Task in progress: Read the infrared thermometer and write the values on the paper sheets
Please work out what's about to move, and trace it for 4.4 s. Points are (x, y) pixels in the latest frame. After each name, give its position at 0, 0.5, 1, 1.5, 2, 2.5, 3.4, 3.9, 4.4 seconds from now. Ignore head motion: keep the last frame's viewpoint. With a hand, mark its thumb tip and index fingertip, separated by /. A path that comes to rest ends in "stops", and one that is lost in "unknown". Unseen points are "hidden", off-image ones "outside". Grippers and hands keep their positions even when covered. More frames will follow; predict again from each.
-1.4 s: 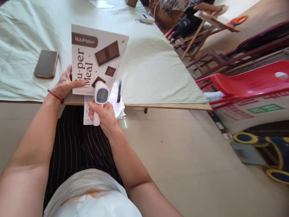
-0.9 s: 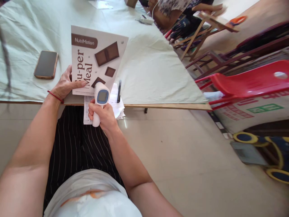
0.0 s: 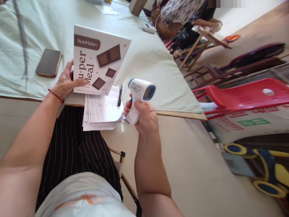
white NutriMotion Su-per Meal box: (99, 61) (89, 55) (88, 51) stops
white and blue infrared thermometer: (138, 98) (141, 92) (144, 92) stops
black pen: (120, 96) (120, 96) (118, 93) (127, 77) (124, 82) stops
left hand: (88, 84)/(82, 63) (85, 80)/(71, 57) unknown
right hand: (131, 101)/(130, 101) (137, 95)/(141, 90) (122, 90)/(117, 91) (112, 79)/(110, 80) (106, 85)/(108, 88) stops

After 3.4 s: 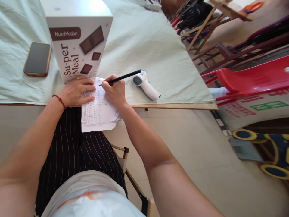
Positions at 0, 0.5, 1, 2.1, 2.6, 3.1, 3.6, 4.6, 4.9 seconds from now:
white NutriMotion Su-per Meal box: (79, 43) (79, 43) (79, 43) (79, 43) (79, 43) (79, 43) (79, 43) (76, 42) (79, 37)
black pen: (121, 78) (120, 78) (120, 78) (121, 77) (123, 78) (122, 78) (123, 78) (124, 91) (124, 91)
left hand: (94, 96)/(94, 92) (94, 96)/(95, 91) (94, 96)/(95, 91) (94, 96)/(94, 90) (94, 96)/(94, 91) (94, 96)/(94, 92) (94, 96)/(94, 92) (74, 71)/(66, 52) (78, 73)/(66, 51)
right hand: (102, 81)/(105, 85) (102, 81)/(105, 85) (102, 82)/(105, 84) (104, 81)/(106, 84) (105, 81)/(107, 84) (104, 81)/(106, 84) (104, 80)/(107, 84) (105, 95)/(104, 85) (103, 96)/(104, 85)

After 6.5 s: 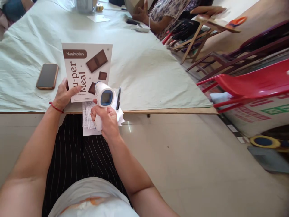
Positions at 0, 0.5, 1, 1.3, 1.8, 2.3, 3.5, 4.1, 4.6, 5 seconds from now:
white NutriMotion Su-per Meal box: (88, 72) (88, 72) (89, 72) (89, 72) (89, 70) (89, 69) (91, 73) (85, 71) (93, 70) (94, 67)
white and blue infrared thermometer: (103, 103) (98, 103) (97, 104) (97, 105) (98, 105) (98, 105) (145, 92) (136, 95) stops
black pen: (119, 99) (119, 99) (119, 99) (119, 99) (119, 99) (119, 99) (119, 99) (121, 99) (135, 86) (117, 91)
left hand: (82, 88)/(78, 80) (82, 88)/(79, 80) (82, 88)/(80, 80) (82, 88)/(80, 80) (83, 89)/(79, 79) (83, 89)/(80, 78) (84, 92)/(79, 77) (77, 88)/(70, 69) (85, 91)/(80, 70) (87, 91)/(80, 70)
right hand: (93, 104)/(97, 108) (89, 101)/(92, 106) (88, 99)/(92, 106) (89, 99)/(92, 107) (88, 101)/(92, 105) (87, 101)/(92, 105) (141, 97)/(148, 94) (118, 99)/(119, 91) (129, 99)/(130, 84) (128, 90)/(134, 86)

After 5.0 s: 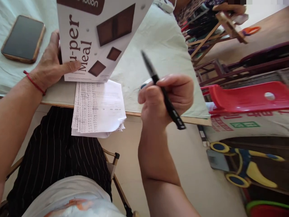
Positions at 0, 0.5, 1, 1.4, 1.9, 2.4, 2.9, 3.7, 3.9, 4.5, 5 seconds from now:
white NutriMotion Su-per Meal box: (97, 36) (96, 42) (96, 47) (96, 50) stops
black pen: hidden (120, 78) (120, 85) (122, 86) (122, 87) (124, 87) (125, 87) (127, 87) (128, 88) (129, 88) (134, 89)
right hand: (150, 87)/(157, 81) (105, 82)/(112, 84) (105, 85)/(107, 88) (104, 87)/(105, 89) (103, 87)/(105, 90) (105, 87)/(106, 89) (105, 88)/(106, 89) (105, 86)/(106, 90) (106, 85)/(107, 90) (107, 87)/(107, 90) (111, 83)/(110, 89)

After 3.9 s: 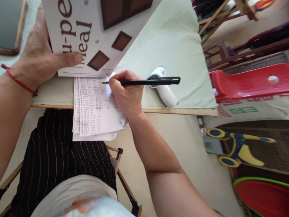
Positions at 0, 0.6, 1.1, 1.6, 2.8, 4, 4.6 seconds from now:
white NutriMotion Su-per Meal box: (95, 32) (95, 31) (95, 31) (92, 27) (88, 32) (85, 22) (93, 3)
white and blue infrared thermometer: (163, 89) (163, 89) (163, 89) (163, 89) (163, 89) hidden (114, 102)
black pen: (141, 82) (141, 82) (147, 83) (141, 81) (132, 77) stops
left hand: (76, 76)/(70, 13) (75, 78)/(68, 7) (76, 74)/(69, 14) (77, 69)/(64, 14) (72, 57)/(72, 3) (62, 48)/(69, 8) (67, 48)/(62, 14)
right hand: (109, 79)/(110, 84) (110, 80)/(110, 84) (115, 76)/(113, 83) (136, 73)/(133, 65) (108, 99)/(109, 83) unknown

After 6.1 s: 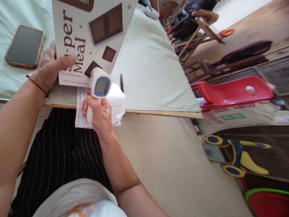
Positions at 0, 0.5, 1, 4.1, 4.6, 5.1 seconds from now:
white NutriMotion Su-per Meal box: (90, 40) (92, 38) (89, 37) hidden (85, 43) (84, 43)
white and blue infrared thermometer: (97, 95) (98, 95) (97, 93) (145, 89) stops
black pen: (122, 84) (122, 84) (122, 84) (124, 92) stops
right hand: (85, 91)/(88, 96) (84, 90)/(88, 98) (84, 90)/(87, 96) (106, 91)/(106, 93) stops

